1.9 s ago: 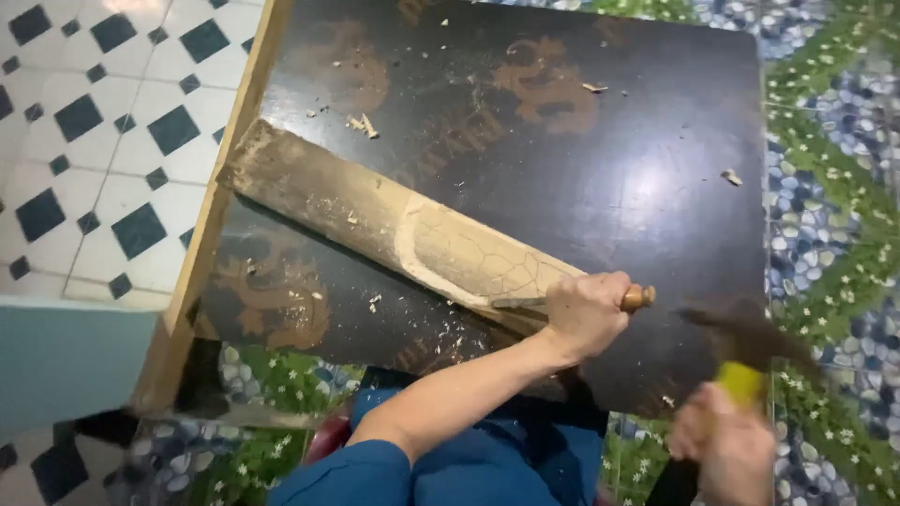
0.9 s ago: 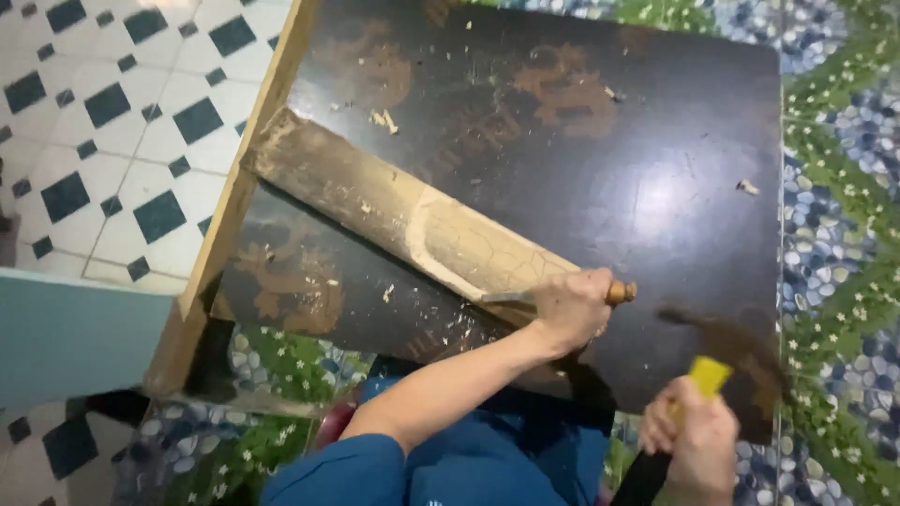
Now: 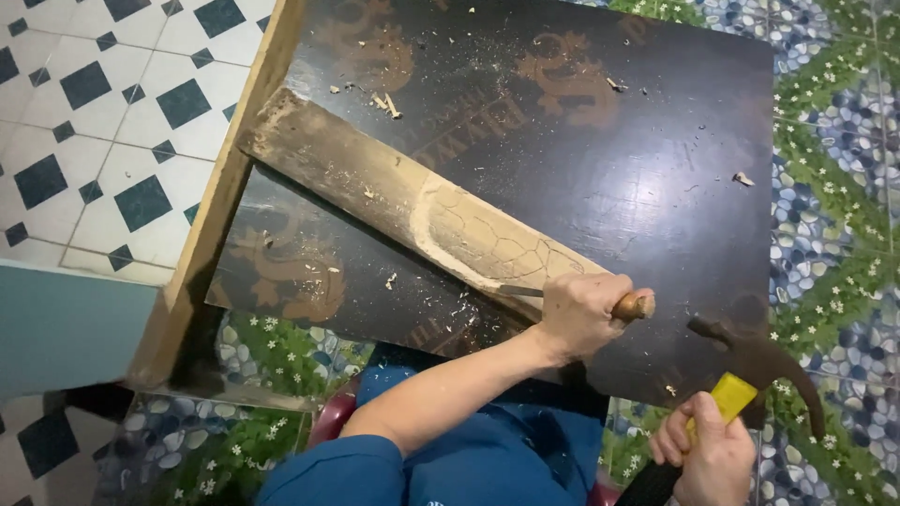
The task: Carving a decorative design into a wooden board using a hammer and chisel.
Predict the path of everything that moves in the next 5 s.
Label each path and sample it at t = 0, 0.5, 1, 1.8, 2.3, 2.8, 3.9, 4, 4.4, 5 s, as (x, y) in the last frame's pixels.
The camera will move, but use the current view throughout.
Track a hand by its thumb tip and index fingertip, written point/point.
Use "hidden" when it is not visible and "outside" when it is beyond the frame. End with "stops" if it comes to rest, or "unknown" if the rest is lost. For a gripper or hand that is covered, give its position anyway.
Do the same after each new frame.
claw hammer with yellow and black handle: (731, 395) (845, 451) (680, 388) (676, 383) (715, 404) (808, 435) (728, 416) (730, 414) (811, 416) (711, 368)
chisel with wooden handle: (579, 298) (586, 297) (576, 292) (549, 294) (571, 306) (575, 304) (587, 299) (587, 296) (587, 285) (581, 284)
left hand: (654, 295)/(613, 312) (647, 287)/(619, 310) (646, 282)/(609, 299) (607, 292)/(582, 300) (639, 306)/(607, 318) (642, 306)/(609, 320) (663, 302)/(621, 313) (665, 301)/(624, 309) (660, 277)/(626, 296) (618, 274)/(616, 291)
right hand: (698, 391)/(692, 413) (779, 437)/(768, 438) (651, 387)/(642, 411) (644, 382)/(644, 417) (676, 400)/(674, 423) (708, 443)/(689, 428) (698, 409)/(685, 432) (696, 406)/(691, 434) (767, 407)/(752, 453) (676, 363)/(670, 401)

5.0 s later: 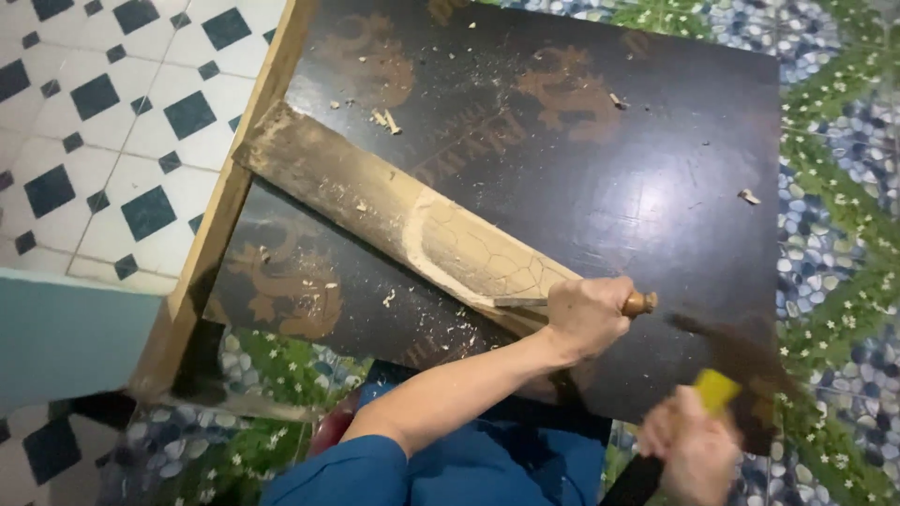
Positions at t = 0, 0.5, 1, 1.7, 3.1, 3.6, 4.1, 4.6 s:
claw hammer with yellow and black handle: (713, 391) (749, 410) (773, 420) (695, 371) (682, 384) (685, 385) (714, 408) (699, 391)
chisel with wooden handle: (579, 302) (570, 308) (579, 305) (571, 296) (564, 309) (541, 298) (562, 316) (563, 311)
left hand: (617, 292)/(615, 310) (635, 294)/(606, 317) (655, 297)/(621, 310) (616, 277)/(610, 297) (618, 295)/(596, 314) (598, 295)/(578, 312) (637, 318)/(596, 330) (631, 305)/(597, 321)
right hand: (677, 385)/(670, 424) (710, 402)/(706, 431) (718, 413)/(728, 448) (657, 374)/(662, 401) (694, 402)/(686, 426) (649, 389)/(650, 420) (681, 402)/(674, 427) (672, 390)/(664, 425)

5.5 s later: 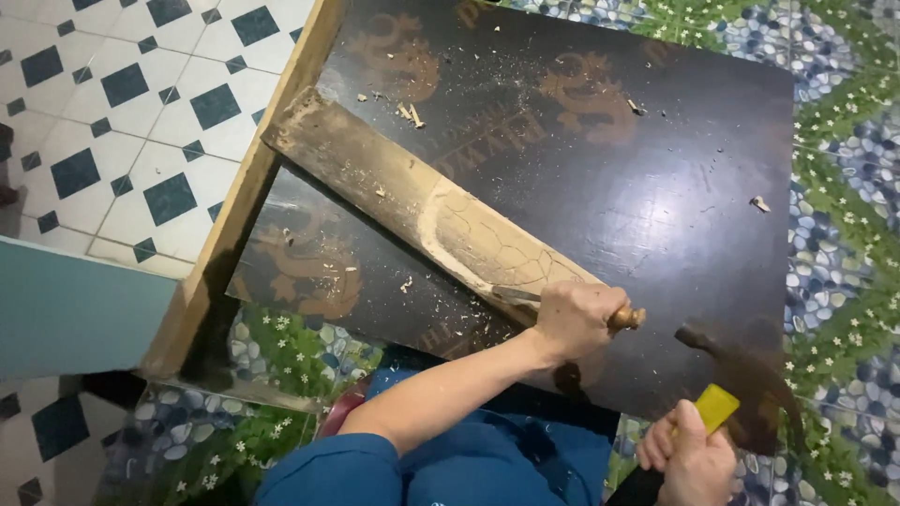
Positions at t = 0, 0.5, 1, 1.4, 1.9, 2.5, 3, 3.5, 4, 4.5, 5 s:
claw hammer with yellow and black handle: (714, 408) (718, 398) (718, 412) (669, 419) (604, 407) (635, 386) (648, 400) (630, 403) (623, 400) (674, 418) (682, 411)
chisel with wooden handle: (571, 306) (564, 301) (553, 309) (338, 167) (262, 144) (396, 255) (519, 300) (515, 206) (555, 267) (630, 299) (625, 283)
wooden board with carved design: (432, 218) (432, 218) (432, 218) (432, 218) (435, 226) (460, 215) (460, 215) (449, 216) (437, 225) stops
left hand: (644, 309)/(604, 318) (618, 299)/(599, 317) (623, 310)/(588, 325) (338, 169)/(347, 161) (288, 146)/(272, 143) (406, 260)/(406, 242) (532, 305)/(543, 262) (577, 211)/(566, 203) (600, 263)/(603, 268) (716, 313)/(670, 311) (714, 293)/(659, 298)
right hand: (680, 400)/(678, 425) (677, 393)/(672, 427) (676, 404)/(680, 441) (641, 419)/(646, 443) (587, 412)/(591, 430) (614, 388)/(618, 404) (626, 400)/(628, 422) (610, 404)/(610, 421) (606, 405)/(604, 421) (652, 418)/(649, 436) (659, 412)/(654, 428)

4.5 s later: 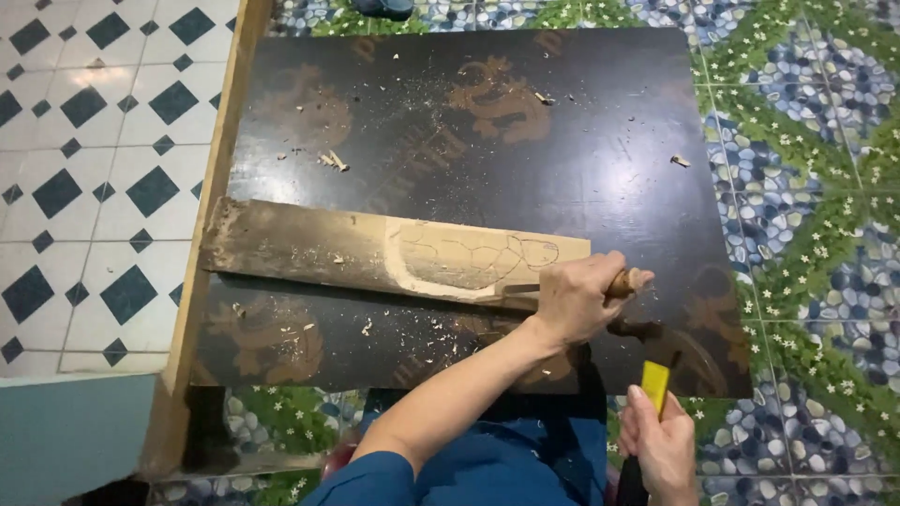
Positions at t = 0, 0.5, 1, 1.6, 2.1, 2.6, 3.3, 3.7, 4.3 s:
claw hammer with yellow and black handle: (654, 384) (659, 375) (828, 345) (730, 292) (857, 283) (705, 307) (706, 293) (697, 312) (702, 328)
chisel with wooden handle: (574, 287) (565, 273) (562, 263) (564, 264) (568, 264) (560, 272) (552, 277) (557, 284) (546, 283)
left hand: (651, 281)/(612, 289) (644, 264)/(599, 279) (622, 231)/(598, 260) (620, 239)/(595, 266) (611, 252)/(601, 266) (603, 264)/(599, 268) (580, 260)/(581, 269) (598, 267)/(593, 277) (608, 258)/(587, 277)
right hand: (634, 389)/(635, 407) (638, 381)/(638, 398) (823, 402)/(792, 419) (719, 310)/(714, 343) (800, 285)/(775, 331) (688, 316)/(702, 347) (678, 300)/(695, 330) (672, 325)/(683, 346) (674, 339)/(679, 362)

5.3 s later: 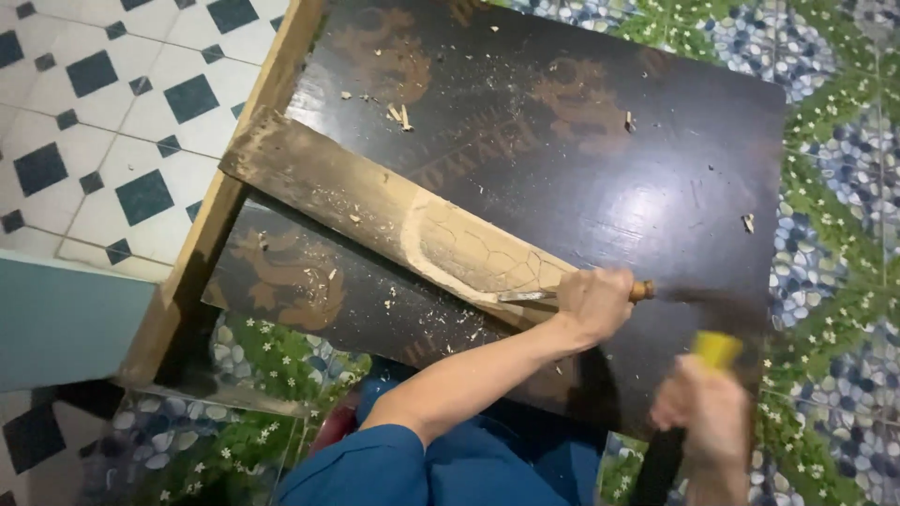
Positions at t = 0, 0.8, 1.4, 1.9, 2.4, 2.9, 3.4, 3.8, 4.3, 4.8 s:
claw hammer with yellow and black handle: (714, 351) (733, 383) (722, 403) (788, 433) (702, 398) (780, 388) (743, 372) (690, 360) (695, 369) (569, 416)
chisel with wooden handle: (581, 294) (583, 320) (582, 309) (582, 312) (568, 307) (563, 298) (555, 295) (548, 298) (541, 300) (285, 149)
wooden board with carved design: (412, 228) (412, 228) (412, 228) (412, 228) (412, 228) (412, 228) (412, 228) (412, 228) (412, 228) (391, 237)
left hand: (623, 288)/(613, 292) (644, 324)/(625, 324) (647, 312)/(624, 315) (645, 306)/(620, 320) (618, 297)/(605, 303) (610, 293)/(602, 297) (594, 285)/(588, 297) (578, 286)/(579, 295) (583, 289)/(577, 297) (283, 140)/(277, 127)
right hand: (699, 356)/(702, 393) (699, 385)/(699, 410) (689, 404)/(685, 425) (747, 428)/(709, 447) (685, 396)/(683, 427) (714, 380)/(715, 412) (688, 375)/(702, 407) (664, 363)/(673, 390) (660, 374)/(661, 400) (552, 428)/(561, 440)

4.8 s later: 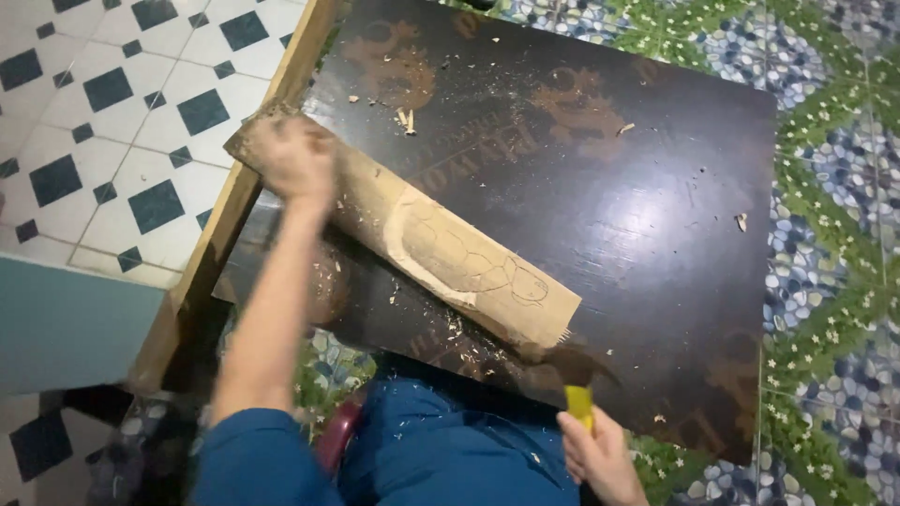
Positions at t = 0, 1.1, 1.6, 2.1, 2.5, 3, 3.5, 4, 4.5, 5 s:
claw hammer with yellow and black handle: (578, 405) (661, 405) (688, 419) (729, 417) (780, 407) (879, 398) (783, 353) (736, 335) (778, 368) (787, 380)
chisel with wooden handle: (302, 146) (515, 281) (643, 319) (639, 305) (638, 301) (635, 303) (621, 296) (604, 293) (610, 295) (618, 292)
wooden board with carved design: (402, 232) (450, 233) stops
left hand: (301, 138)/(295, 125) (521, 281)/(555, 279) (725, 348)/(674, 335) (712, 314)/(666, 319) (703, 301)/(667, 315) (683, 291)/(663, 312) (649, 289)/(647, 300) (629, 285)/(631, 295) (641, 290)/(638, 296) (655, 284)/(648, 297)
right hand: (562, 416)/(571, 429) (638, 408)/(639, 423) (661, 421)/(662, 439) (702, 420)/(699, 438) (747, 404)/(743, 425) (807, 386)/(796, 420) (750, 353)/(756, 383) (713, 342)/(724, 363) (745, 369)/(745, 391) (750, 381)/(750, 404)

